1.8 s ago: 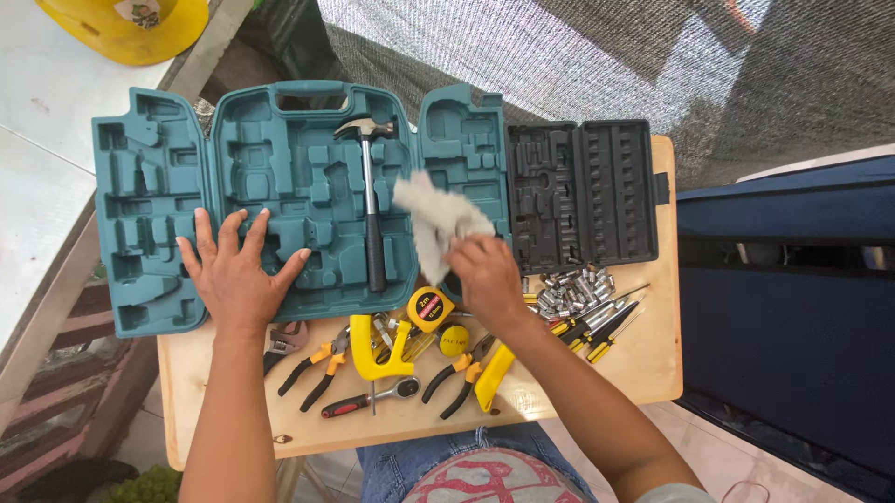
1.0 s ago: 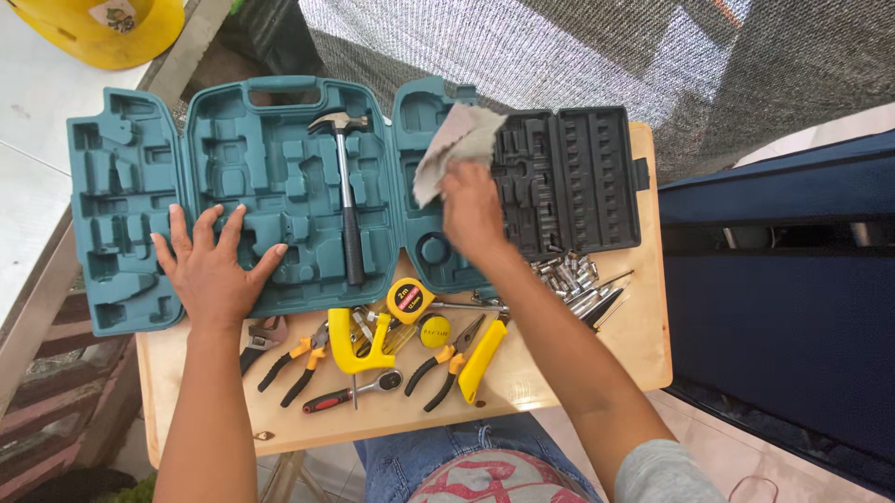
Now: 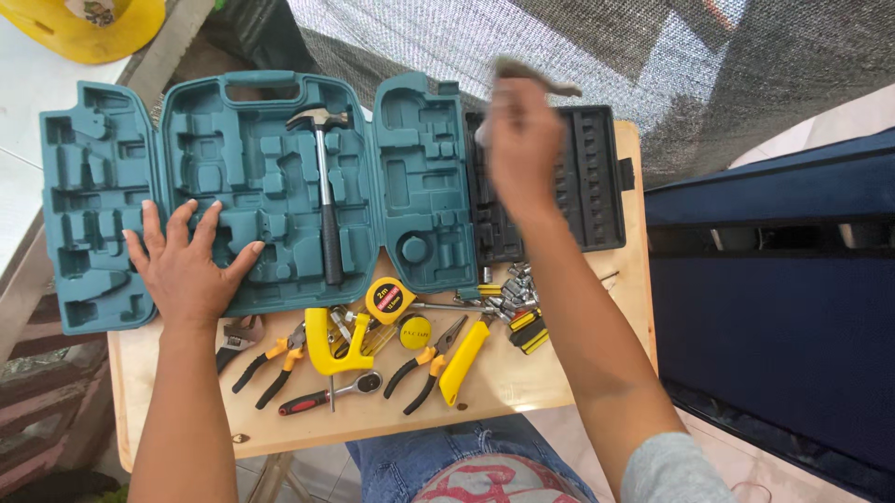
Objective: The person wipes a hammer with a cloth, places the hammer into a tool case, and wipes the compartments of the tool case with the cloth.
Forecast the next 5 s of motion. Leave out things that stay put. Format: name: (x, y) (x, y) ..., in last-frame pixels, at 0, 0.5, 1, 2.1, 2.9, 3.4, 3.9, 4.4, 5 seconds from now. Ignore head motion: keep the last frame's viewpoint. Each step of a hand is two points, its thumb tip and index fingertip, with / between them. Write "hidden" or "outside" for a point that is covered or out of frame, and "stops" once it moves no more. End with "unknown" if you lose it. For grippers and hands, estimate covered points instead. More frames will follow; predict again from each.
light gray cloth: (520, 78) (452, 159) (533, 155) (538, 161) (524, 188) (638, 126) (572, 139) (611, 110) (606, 217)
left hand: (260, 247)/(218, 213) (262, 245)/(219, 208) (455, 250)/(424, 194) (485, 239)/(469, 193) (486, 240)/(474, 194) (497, 240)/(475, 190) stops
right hand: (502, 100)/(499, 92) (446, 214)/(443, 193) (582, 146)/(581, 141) (584, 149)/(582, 152) (518, 231)/(510, 217) (690, 126)/(684, 128) (556, 193)/(558, 169) (654, 125)/(655, 106) (610, 250)/(605, 242)

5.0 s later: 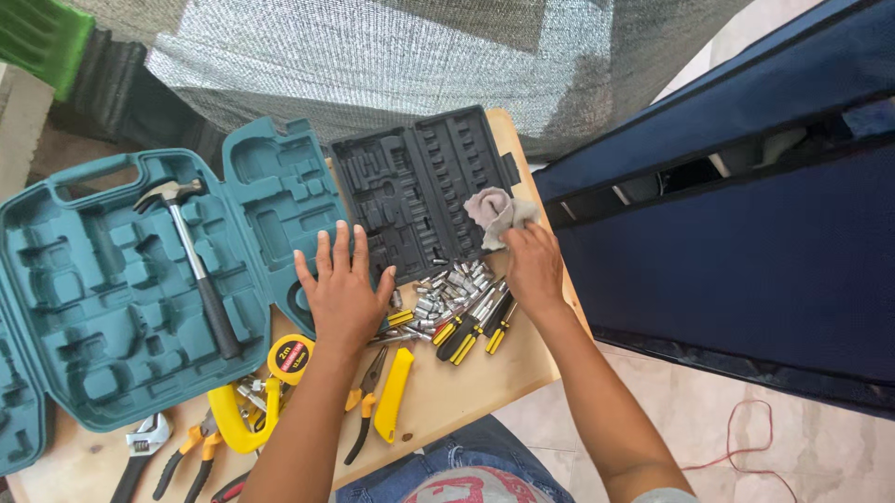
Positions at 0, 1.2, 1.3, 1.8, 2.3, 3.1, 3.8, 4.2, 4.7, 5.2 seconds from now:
light gray cloth: (498, 214) (455, 203) (464, 227) (468, 123) (469, 198) (390, 205) (306, 188) (312, 217) (249, 207) (301, 262)
left hand: (391, 270)/(356, 227) (387, 270)/(354, 228) (388, 271)/(353, 229) (388, 271)/(354, 228) (388, 270)/(355, 229) (386, 272)/(351, 230) (378, 271)/(355, 235) (325, 289)/(298, 256) (313, 295)/(268, 264) (287, 310)/(254, 272)
right hand: (511, 245)/(505, 239) (467, 213)/(464, 212) (479, 233)/(478, 231) (478, 145)/(478, 137) (465, 231)/(457, 226) (397, 252)/(389, 240) (328, 221)/(322, 217) (345, 249)/(333, 244) (268, 239)/(252, 231) (322, 292)/(305, 288)

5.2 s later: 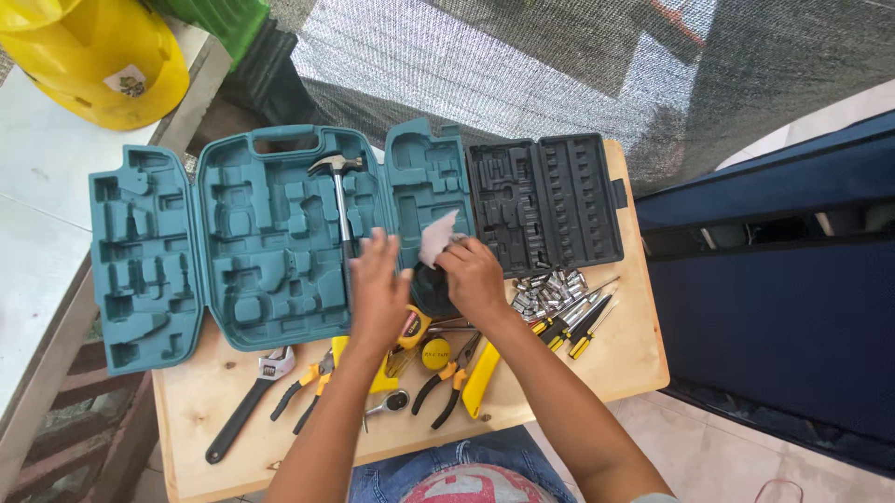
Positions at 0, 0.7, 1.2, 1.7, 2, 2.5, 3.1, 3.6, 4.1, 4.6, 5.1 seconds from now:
light gray cloth: (438, 236) (435, 269) (440, 271) (454, 270) (452, 253) (456, 275) (426, 191) (422, 215) (428, 223) (402, 134) (413, 159)
left hand: (407, 276)/(389, 237) (356, 298)/(317, 264) stops
right hand: (448, 266)/(435, 259) (456, 297)/(446, 290) (448, 308)/(433, 298) (473, 281)/(468, 277) (445, 282)/(441, 277) (468, 310)/(448, 296) (406, 218)/(413, 209) (426, 225)/(418, 225) (430, 233)/(430, 238) (387, 173)/(388, 141) (442, 180)/(418, 166)

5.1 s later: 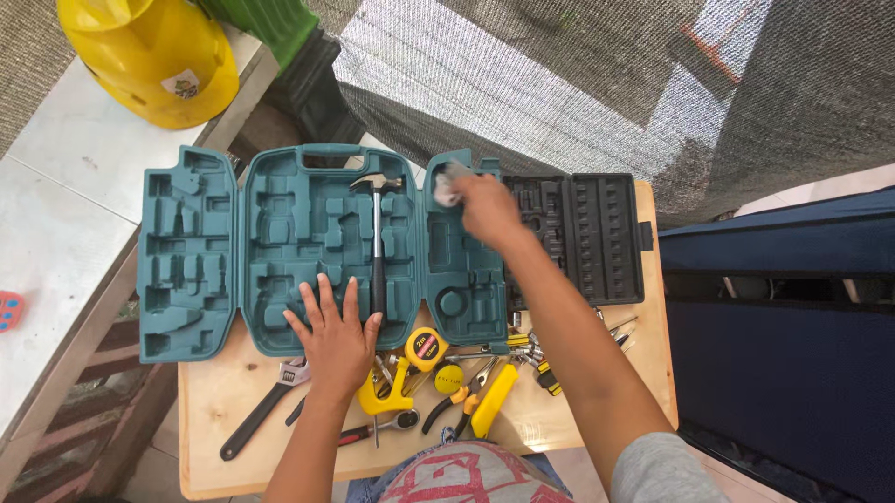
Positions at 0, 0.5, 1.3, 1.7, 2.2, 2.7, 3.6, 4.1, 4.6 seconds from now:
light gray cloth: (449, 184) (478, 170) (488, 186) (486, 207) (482, 229) (491, 260) (493, 303) (535, 273) (473, 305)
right hand: (474, 208)/(452, 191) (471, 205)/(473, 185) (475, 225)/(481, 208) (481, 237)/(477, 229) (469, 263)/(466, 249) (480, 302)/(475, 278) (483, 340)/(476, 327) (537, 279)/(535, 269) (480, 344)/(468, 332)

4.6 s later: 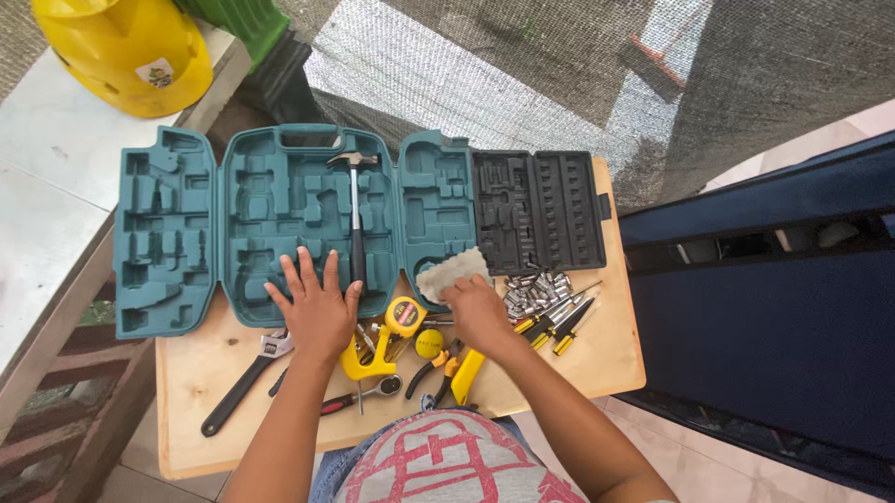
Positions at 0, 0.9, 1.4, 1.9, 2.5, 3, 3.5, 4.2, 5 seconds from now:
light gray cloth: (450, 272) (377, 265) (352, 294) (321, 294) (368, 224) (386, 249) (373, 177) (383, 204) (348, 238)
left hand: (358, 283)/(331, 253) (356, 288)/(332, 255) (317, 275)/(319, 249) (276, 275)/(311, 249) (367, 299)/(350, 257) (367, 297)/(355, 259) (366, 297)/(354, 260) (364, 299)/(354, 261) (362, 301)/(309, 258)
right hand: (459, 308)/(447, 298) (378, 304)/(372, 281) (349, 345)/(338, 316) (347, 340)/(317, 318) (394, 246)/(383, 233) (392, 278)/(387, 271) (378, 217)/(365, 201) (372, 239)/(363, 228) (348, 274)/(337, 262)

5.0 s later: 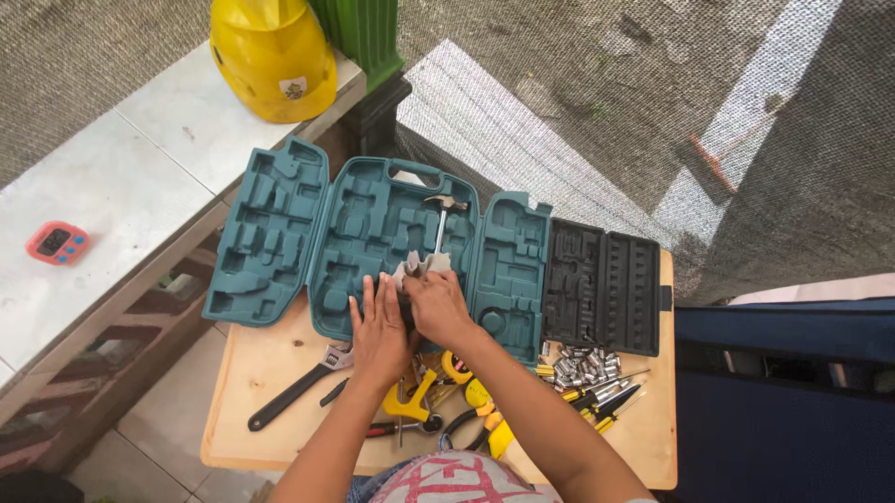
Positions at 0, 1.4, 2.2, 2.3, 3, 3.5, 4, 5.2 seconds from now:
light gray cloth: (421, 265) (386, 228) (386, 219) (386, 231) (380, 297) (388, 310) (382, 304) (355, 256)
left hand: (420, 327)/(386, 277) (428, 328)/(377, 275) (424, 328)/(377, 277) (405, 319)/(360, 277) (353, 338)/(327, 287) (355, 344)/(328, 289) (343, 344)/(314, 284) (327, 331)/(324, 323)
right hand: (414, 298)/(406, 285) (388, 263)/(381, 252) (390, 243)/(384, 235) (384, 258)/(374, 251) (372, 345)/(369, 339) (372, 343)/(369, 336) (358, 343)/(368, 335) (337, 292)/(344, 283)

